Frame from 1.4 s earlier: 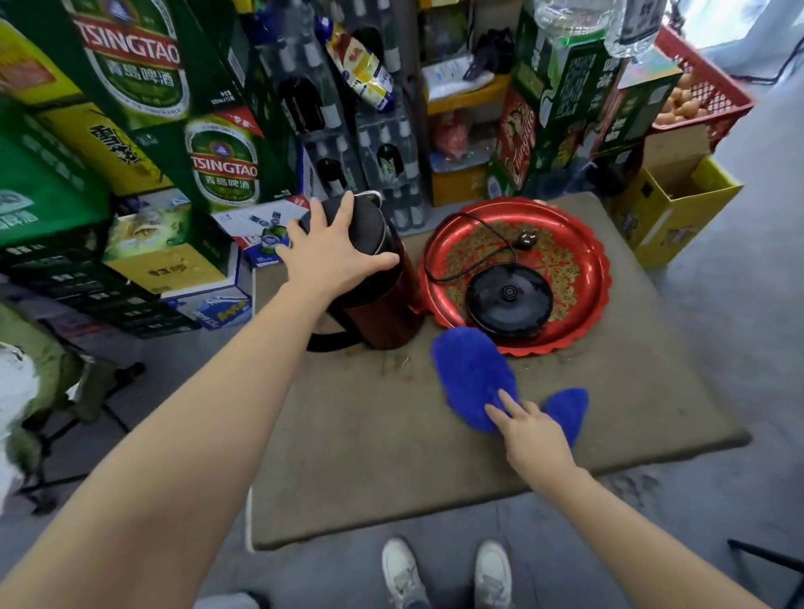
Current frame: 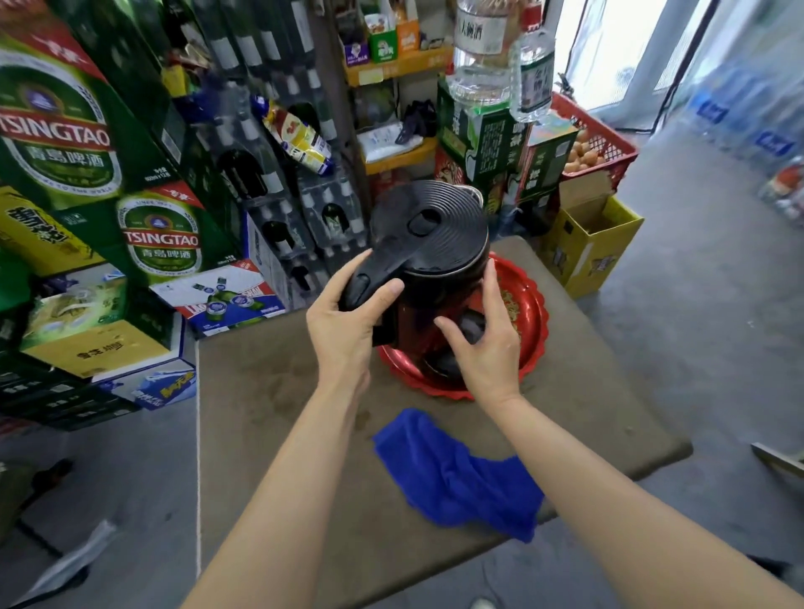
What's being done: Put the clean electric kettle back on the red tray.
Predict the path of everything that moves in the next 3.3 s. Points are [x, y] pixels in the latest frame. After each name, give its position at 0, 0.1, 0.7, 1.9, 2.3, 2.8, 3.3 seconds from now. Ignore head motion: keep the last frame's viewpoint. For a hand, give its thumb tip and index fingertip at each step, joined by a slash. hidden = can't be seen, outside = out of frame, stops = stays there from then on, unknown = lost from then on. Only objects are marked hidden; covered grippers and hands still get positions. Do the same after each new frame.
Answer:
red and black electric kettle: [427, 270] [447, 266] [459, 285] [457, 296] [448, 291] [457, 290] [323, 324]
round red tray: [467, 326] [467, 326] [467, 326] [467, 326] [467, 326] [460, 331] [330, 362]
left hand: [398, 288]/[372, 256] [425, 281]/[398, 250] [433, 271]/[415, 247] [445, 316]/[423, 273] [380, 348]/[366, 313] [393, 347]/[372, 337] [269, 397]/[259, 401]
right hand: [439, 316]/[491, 263] [462, 309]/[512, 259] [479, 300]/[517, 253] [470, 343]/[514, 289] [517, 338]/[551, 305] [520, 345]/[547, 314] [401, 354]/[415, 317]

